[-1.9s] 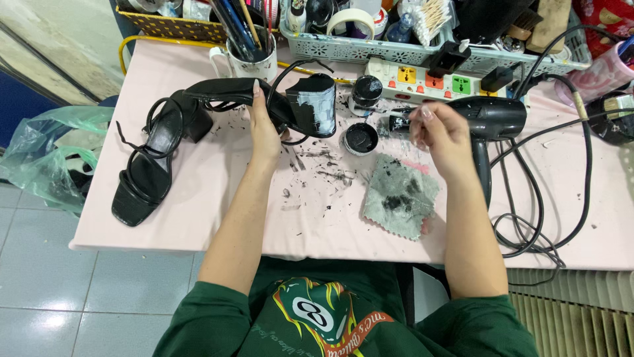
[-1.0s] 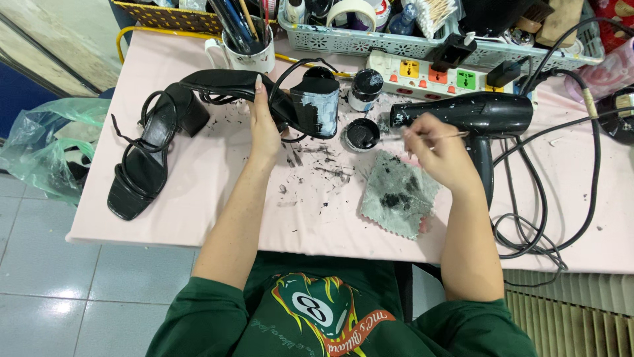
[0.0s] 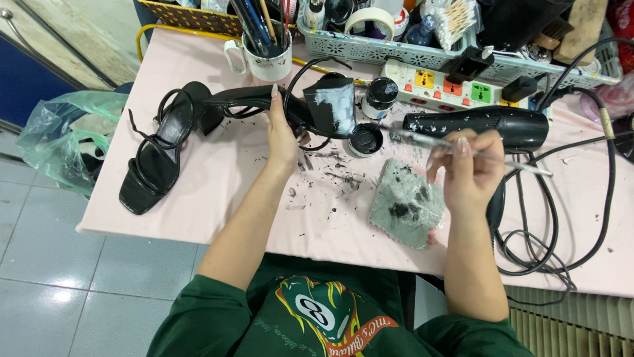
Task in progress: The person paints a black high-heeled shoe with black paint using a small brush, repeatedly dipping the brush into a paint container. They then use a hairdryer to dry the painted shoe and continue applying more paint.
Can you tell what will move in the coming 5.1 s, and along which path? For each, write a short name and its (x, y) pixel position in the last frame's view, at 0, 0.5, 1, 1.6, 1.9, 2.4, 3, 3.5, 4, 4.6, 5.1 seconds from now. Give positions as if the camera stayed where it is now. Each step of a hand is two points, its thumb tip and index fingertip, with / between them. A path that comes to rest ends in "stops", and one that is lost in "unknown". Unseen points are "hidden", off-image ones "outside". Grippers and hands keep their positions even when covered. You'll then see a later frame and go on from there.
small paintbrush: (464, 151) (448, 165) (426, 178) (447, 170) (412, 196) (413, 193) (420, 184) (422, 182) (420, 180) (383, 196) (391, 197)
left hand: (273, 94)/(301, 107) (267, 96)/(299, 106) (268, 101)/(298, 104) (264, 97)/(296, 107) (264, 96)/(296, 107) (267, 96)/(296, 99) (269, 103)/(295, 90) (270, 106)/(286, 91) (275, 104)/(288, 92) (274, 101)/(268, 89) (276, 100)/(293, 98)
right hand: (462, 142)/(466, 149) (437, 148)/(442, 154) (415, 166)/(420, 171) (443, 154)/(447, 160) (404, 185)/(411, 187) (411, 183)/(414, 184) (415, 171)/(415, 176) (414, 169)/(415, 172) (414, 163)/(415, 169) (372, 179)/(381, 184) (377, 175)/(383, 184)

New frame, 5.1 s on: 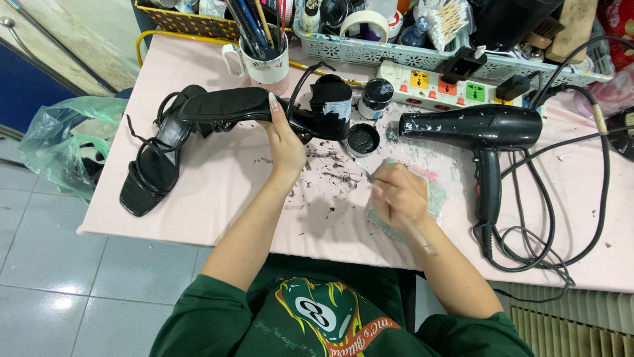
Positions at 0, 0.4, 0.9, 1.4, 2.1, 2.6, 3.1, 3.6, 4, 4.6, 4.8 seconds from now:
small paintbrush: (388, 197) (411, 180) (446, 158) (402, 146) (373, 179) (387, 177) (402, 164) (395, 168) (397, 178) (389, 183) (388, 182)
left hand: (273, 103)/(290, 101) (272, 104)/(288, 101) (266, 102)/(279, 99) (269, 98)/(273, 96) (282, 102)/(294, 114) (287, 103)/(294, 112) stops
right hand: (374, 176)/(380, 184) (397, 164)/(405, 167) (438, 145)/(440, 150) (390, 141)/(394, 142) (362, 164)/(372, 170) (375, 161)/(383, 165) (396, 150)/(400, 157) (387, 151)/(390, 161) (381, 156)/(386, 166) (376, 156)/(387, 175) (377, 157)/(384, 175)

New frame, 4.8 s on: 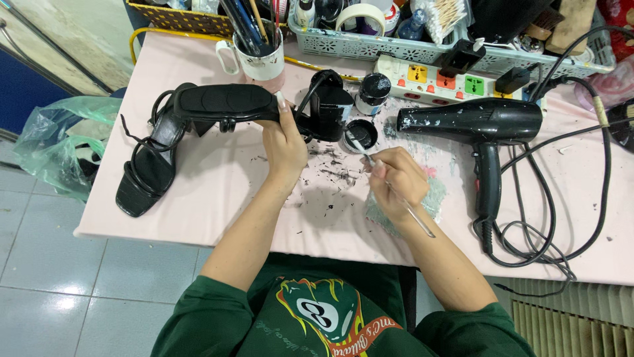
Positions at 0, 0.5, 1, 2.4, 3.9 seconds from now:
black high-heeled sandal: (265, 105) (263, 107) (263, 106) (260, 101) (277, 102)
small paintbrush: (387, 180) (374, 176) (387, 171) (423, 139) (384, 200)
left hand: (283, 104)/(290, 110) (281, 104)/(289, 108) (284, 105)/(295, 119) (258, 94)/(261, 90) (252, 90)/(276, 72)
right hand: (376, 155)/(383, 173) (366, 160)/(378, 172) (380, 153)/(383, 167) (402, 128)/(411, 136) (357, 161)/(374, 173)

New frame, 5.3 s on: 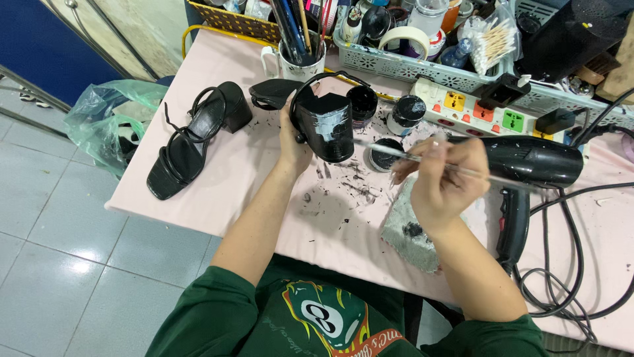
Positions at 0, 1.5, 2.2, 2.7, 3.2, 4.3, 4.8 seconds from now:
small paintbrush: (448, 167) (428, 205) (433, 199) (437, 188) (433, 204) (433, 152) (429, 155)
left hand: (285, 104)/(311, 89) (281, 104)/(305, 89) (283, 104)/(304, 95) (282, 104)/(307, 92) (283, 106)/(306, 95) (295, 104)/(318, 102) (296, 105)/(318, 100)
right hand: (442, 144)/(441, 160) (401, 166)/(412, 186) (410, 169)/(423, 175) (422, 170)/(433, 164) (406, 171)/(420, 178) (420, 144)/(430, 149) (407, 148)/(421, 155)

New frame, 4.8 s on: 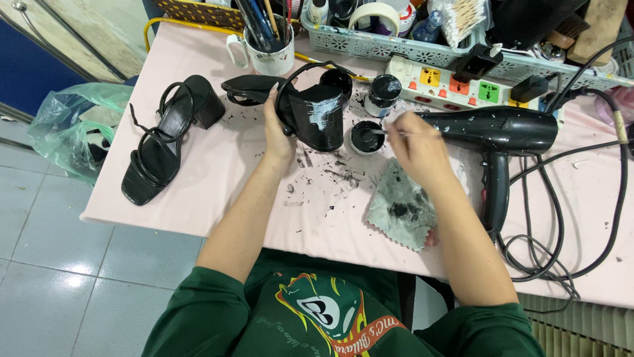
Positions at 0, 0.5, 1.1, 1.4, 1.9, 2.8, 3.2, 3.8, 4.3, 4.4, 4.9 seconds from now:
small paintbrush: (408, 134) (415, 128) (409, 128) (400, 136) (408, 197) (423, 186) (438, 163) (416, 187) (388, 192) (396, 209) (409, 205)
left hand: (269, 95)/(291, 88) (269, 95)/(293, 87) (268, 95)/(291, 83) (272, 94)/(295, 87) (276, 93)/(302, 99) (276, 96)/(300, 99) (275, 97)/(298, 89) stops
right hand: (385, 129)/(400, 135) (392, 122)/(402, 130) (391, 122)/(403, 128) (386, 126)/(398, 133) (396, 173)/(400, 184) (414, 160)/(418, 175) (433, 142)/(431, 157) (404, 170)/(410, 175) (374, 178)/(392, 190) (373, 181)/(393, 193) (392, 179)/(405, 186)

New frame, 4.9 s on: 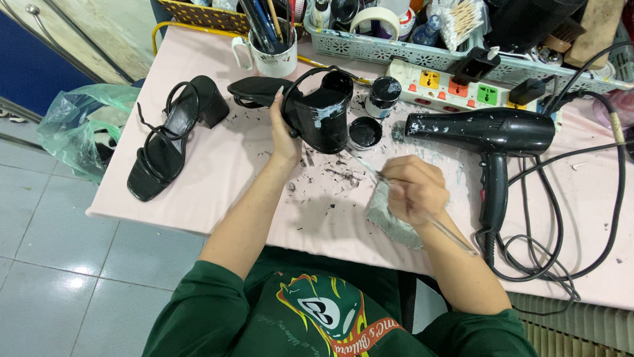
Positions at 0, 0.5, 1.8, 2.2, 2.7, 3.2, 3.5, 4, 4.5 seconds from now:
black high-heeled sandal: (297, 107) (299, 108) (301, 108) (301, 108) (298, 108) (298, 108) (289, 106) (279, 107) (275, 111)
small paintbrush: (408, 200) (418, 188) (409, 193) (412, 187) (420, 182) (424, 194) (439, 172) (430, 161) (421, 174)
left hand: (276, 98)/(301, 91) (278, 97)/(302, 90) (278, 95)/(307, 92) (279, 97)/(309, 93) (276, 98)/(304, 92) (276, 97)/(303, 90) (278, 100)/(307, 98) (277, 105)/(298, 107) (276, 108)/(297, 108)
right hand: (391, 175)/(405, 182) (409, 171)/(411, 177) (399, 173)/(410, 177) (391, 178)/(403, 179) (409, 169)/(413, 171) (409, 176)/(418, 177) (433, 158)/(434, 162) (425, 143)/(426, 152) (412, 153)/(413, 164)

